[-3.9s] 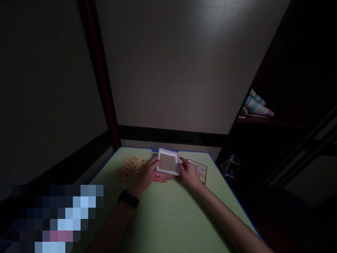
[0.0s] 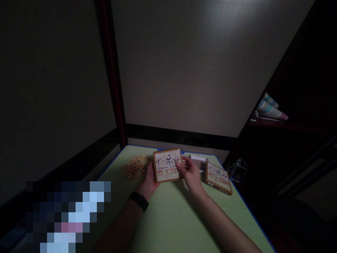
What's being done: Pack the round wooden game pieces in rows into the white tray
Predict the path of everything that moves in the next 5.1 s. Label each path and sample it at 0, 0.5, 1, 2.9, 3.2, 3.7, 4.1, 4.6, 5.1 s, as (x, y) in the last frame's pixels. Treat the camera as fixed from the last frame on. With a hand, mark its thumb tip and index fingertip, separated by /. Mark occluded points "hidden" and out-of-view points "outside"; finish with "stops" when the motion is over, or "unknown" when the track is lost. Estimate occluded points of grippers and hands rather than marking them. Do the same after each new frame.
printed orange-edged box lid: (168, 165) (237, 177) hidden (217, 175) stops
white cardboard tray: hidden (167, 164) (167, 164) (138, 154) (142, 154) (149, 154) (153, 154) (144, 150) (145, 153)
right hand: (176, 161)/(179, 159) (244, 177)/(242, 179) unknown

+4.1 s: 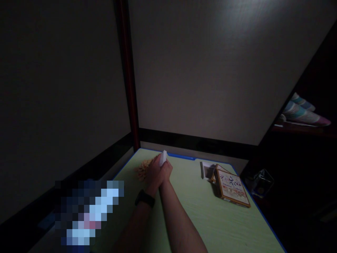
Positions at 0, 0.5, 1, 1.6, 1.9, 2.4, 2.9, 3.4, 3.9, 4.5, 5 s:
white cardboard tray: (163, 158) (155, 155) (156, 157) (145, 155) (145, 157) (166, 157) (197, 202) (196, 202) (194, 197) (194, 191) (192, 186)
left hand: (164, 163)/(164, 154) (153, 156)/(156, 152) (157, 161)/(157, 153) (144, 159)/(144, 151) (139, 156)/(137, 150) (160, 158)/(156, 150) (165, 202)/(169, 189) (170, 191)/(176, 185) (169, 174)/(172, 169) (140, 195)/(140, 189) (148, 181)/(151, 172)
right hand: (163, 158)/(159, 161) (157, 162)/(154, 167) (157, 163)/(154, 166) (156, 165)/(152, 167) (163, 160)/(157, 160) (176, 161)/(174, 157) (211, 205)/(211, 190) (207, 215)/(205, 201) (203, 210)/(202, 198) (203, 203)/(206, 204) (202, 197)/(204, 199)

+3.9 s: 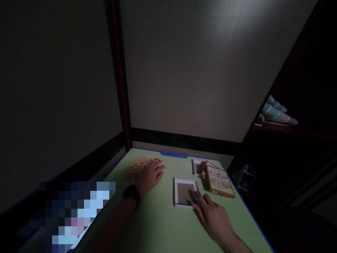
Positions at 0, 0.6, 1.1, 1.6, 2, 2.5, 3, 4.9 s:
white cardboard tray: (186, 193) (185, 188) (184, 183) (184, 185) (180, 183) stops
left hand: (162, 173)/(165, 168) (132, 194)/(133, 188) (140, 180)/(144, 171) (160, 180)/(161, 179) (157, 176)/(158, 175) (140, 164)/(139, 168) (144, 170)/(146, 170) unknown
right hand: (194, 204)/(193, 193) (194, 198)/(197, 198) (193, 192)/(195, 194) (192, 198)/(195, 200) (191, 197)/(195, 198) (161, 169)/(158, 169) (166, 175)/(162, 176) (164, 161)/(159, 159)

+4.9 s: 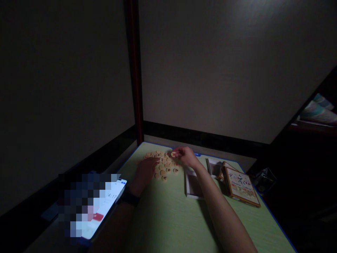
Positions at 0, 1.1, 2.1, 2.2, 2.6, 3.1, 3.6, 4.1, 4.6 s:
right hand: (177, 158)/(171, 155) (168, 165)/(162, 164) (153, 178)/(146, 179) (153, 179)/(147, 182) (161, 160)/(154, 156) (166, 160)/(162, 157) (162, 157)/(159, 155) (161, 158)/(158, 157) (162, 159)/(160, 158)

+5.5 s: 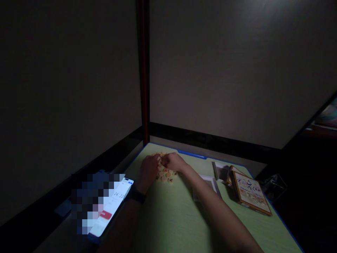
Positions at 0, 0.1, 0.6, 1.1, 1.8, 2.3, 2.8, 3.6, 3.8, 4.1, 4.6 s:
left hand: (155, 162)/(159, 157) (157, 162)/(160, 159) (161, 165)/(161, 162) (156, 165)/(159, 163) (141, 159)/(144, 159) (139, 162)/(143, 158) (139, 162)/(143, 161) (150, 162)/(147, 168) (150, 161)/(149, 166) (153, 159)/(152, 162) (163, 164)/(163, 167)
right hand: (165, 164)/(163, 164) (166, 161)/(163, 162) (166, 159)/(163, 162) (165, 162)/(163, 162) (160, 162)/(157, 163) (164, 163)/(160, 165) (176, 162)/(170, 163) (189, 167)/(190, 162) (188, 166)/(186, 162) (182, 160)/(178, 157) (188, 157)/(184, 153)

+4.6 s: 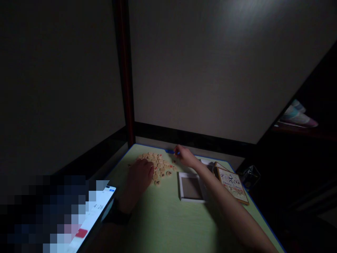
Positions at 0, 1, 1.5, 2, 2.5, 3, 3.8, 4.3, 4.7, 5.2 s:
white cardboard tray: (192, 187) (192, 187) (192, 187) (193, 192) (192, 192) (190, 195) stops
round wooden game piece: (176, 153) (182, 179) (182, 179) (182, 180) (179, 179) (177, 179) (178, 180) stops
left hand: (150, 166)/(151, 169) (180, 182)/(183, 175) (179, 182)/(184, 175) (178, 183)/(183, 174) (180, 182)/(178, 180) (179, 183)/(178, 181) (178, 183)/(179, 181) (177, 185)/(179, 179) (175, 187)/(178, 181) (176, 184)/(178, 182)
right hand: (176, 157)/(173, 153) (186, 182)/(181, 181) (186, 181)/(183, 181) (185, 182)/(183, 181) (189, 177)/(184, 173) (189, 181)/(184, 181) (177, 162)/(172, 162) (181, 161)/(179, 161) (184, 184)/(179, 184) (183, 184)/(175, 181)

